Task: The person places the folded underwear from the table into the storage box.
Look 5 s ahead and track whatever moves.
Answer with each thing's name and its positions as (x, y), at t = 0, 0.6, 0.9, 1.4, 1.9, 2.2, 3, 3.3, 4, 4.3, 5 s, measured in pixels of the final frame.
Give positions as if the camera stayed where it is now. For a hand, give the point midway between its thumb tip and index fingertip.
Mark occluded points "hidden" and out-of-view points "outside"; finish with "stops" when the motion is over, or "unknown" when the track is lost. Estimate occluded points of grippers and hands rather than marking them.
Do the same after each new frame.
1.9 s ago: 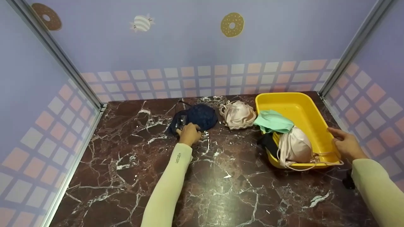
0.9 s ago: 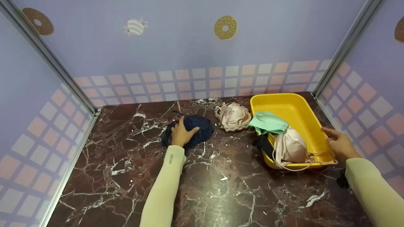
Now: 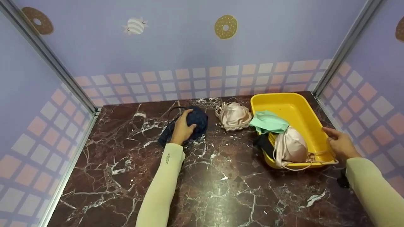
navy blue lace bra: (192, 123) (200, 105) (209, 99) (234, 89) (268, 87) (286, 87) (280, 114) (280, 120) stops
pale pink ruffled bra: (235, 117) (235, 117) (235, 117) (235, 117) (235, 117) (235, 117) (235, 117) (235, 117) (235, 117) (236, 114) (226, 119)
left hand: (192, 114) (197, 100) (206, 94) (230, 86) (264, 84) (282, 83) (276, 108) (273, 115) (250, 113) (237, 123) (221, 132)

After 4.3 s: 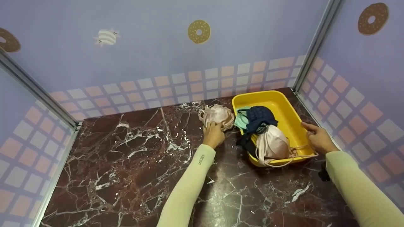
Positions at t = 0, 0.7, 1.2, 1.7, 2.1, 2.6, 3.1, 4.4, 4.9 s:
pale pink ruffled bra: (217, 117) (208, 123) (195, 133) (195, 138) (195, 137) (197, 138) (197, 137) (222, 120) (264, 119)
left hand: (219, 126) (204, 136) (193, 148) (186, 132) (186, 128) (189, 129) (190, 129) (217, 113) (254, 110)

